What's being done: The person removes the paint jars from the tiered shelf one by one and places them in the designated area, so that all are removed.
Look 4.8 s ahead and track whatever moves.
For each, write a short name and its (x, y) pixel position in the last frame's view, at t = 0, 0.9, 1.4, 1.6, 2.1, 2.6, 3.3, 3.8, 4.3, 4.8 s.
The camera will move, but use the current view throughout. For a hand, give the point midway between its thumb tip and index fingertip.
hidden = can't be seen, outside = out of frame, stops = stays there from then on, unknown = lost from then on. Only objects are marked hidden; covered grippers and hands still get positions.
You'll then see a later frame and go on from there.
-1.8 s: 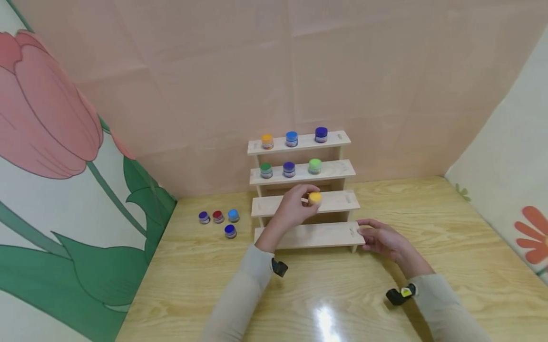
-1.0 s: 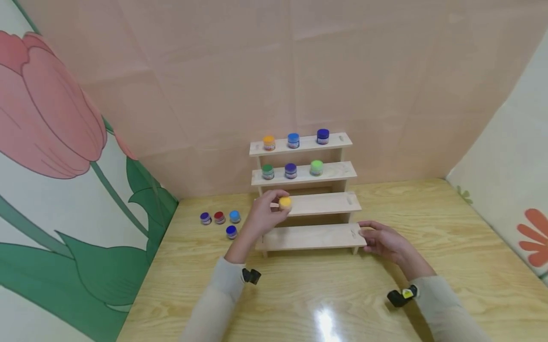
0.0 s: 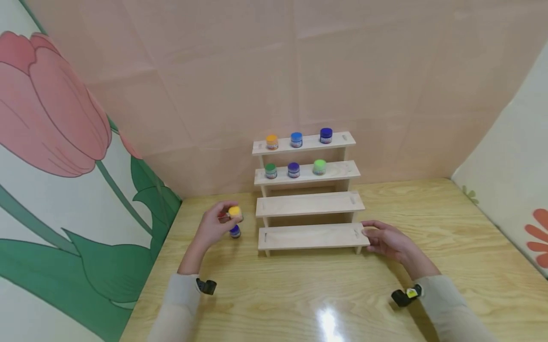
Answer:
yellow paint jar: (235, 213) (217, 227) stops
left hand: (248, 212) (229, 225) (231, 228) (231, 228) (230, 222) (250, 194) (270, 174) (278, 170) stops

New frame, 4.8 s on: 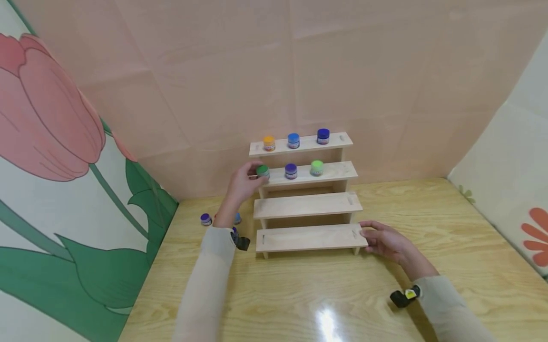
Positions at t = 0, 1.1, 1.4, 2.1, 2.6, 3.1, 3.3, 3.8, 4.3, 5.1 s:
dark green paint jar: (263, 173) (231, 199) (222, 205) (208, 217) (203, 224) (201, 227) stops
left hand: (275, 171) (244, 196) (234, 203) (219, 214) (214, 221) (211, 225) (210, 226) (211, 228) (211, 228) (231, 198)

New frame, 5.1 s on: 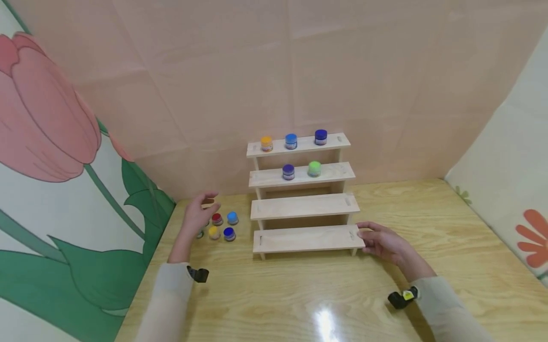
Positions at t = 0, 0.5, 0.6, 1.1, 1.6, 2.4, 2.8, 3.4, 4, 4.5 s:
purple paint jar: (289, 172) (289, 172) (289, 172) (289, 172) (289, 172) (282, 175) (257, 189) (228, 219) (222, 238) (222, 247)
left hand: (229, 198) (257, 182) (263, 180) (286, 172) (300, 169) (295, 174) (271, 187) (242, 218) (235, 237) (235, 247)

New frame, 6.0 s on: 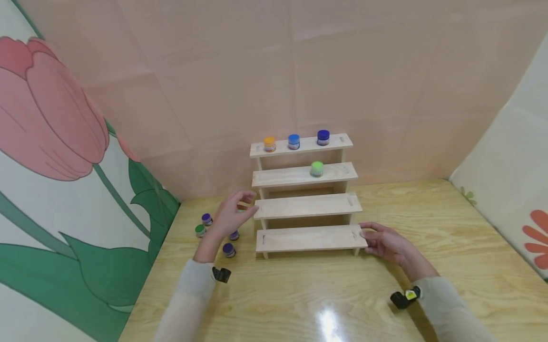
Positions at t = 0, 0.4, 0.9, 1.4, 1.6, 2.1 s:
left hand: (267, 202) (288, 186) (311, 172) (325, 163) (329, 164) (331, 166)

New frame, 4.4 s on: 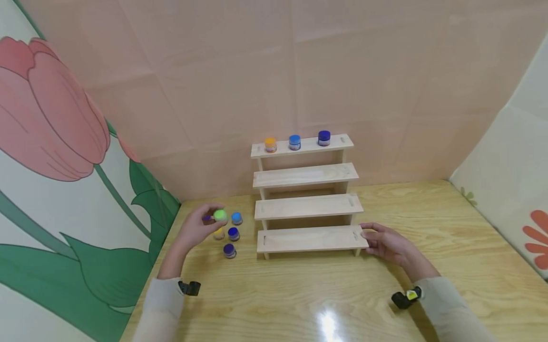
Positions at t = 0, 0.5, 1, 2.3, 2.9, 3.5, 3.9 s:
light green paint jar: (220, 217) (207, 230) (207, 238) (211, 245) (211, 247) hidden hidden
left hand: (233, 215) (220, 227) (220, 236) (222, 241) (235, 203) (257, 163) (269, 147)

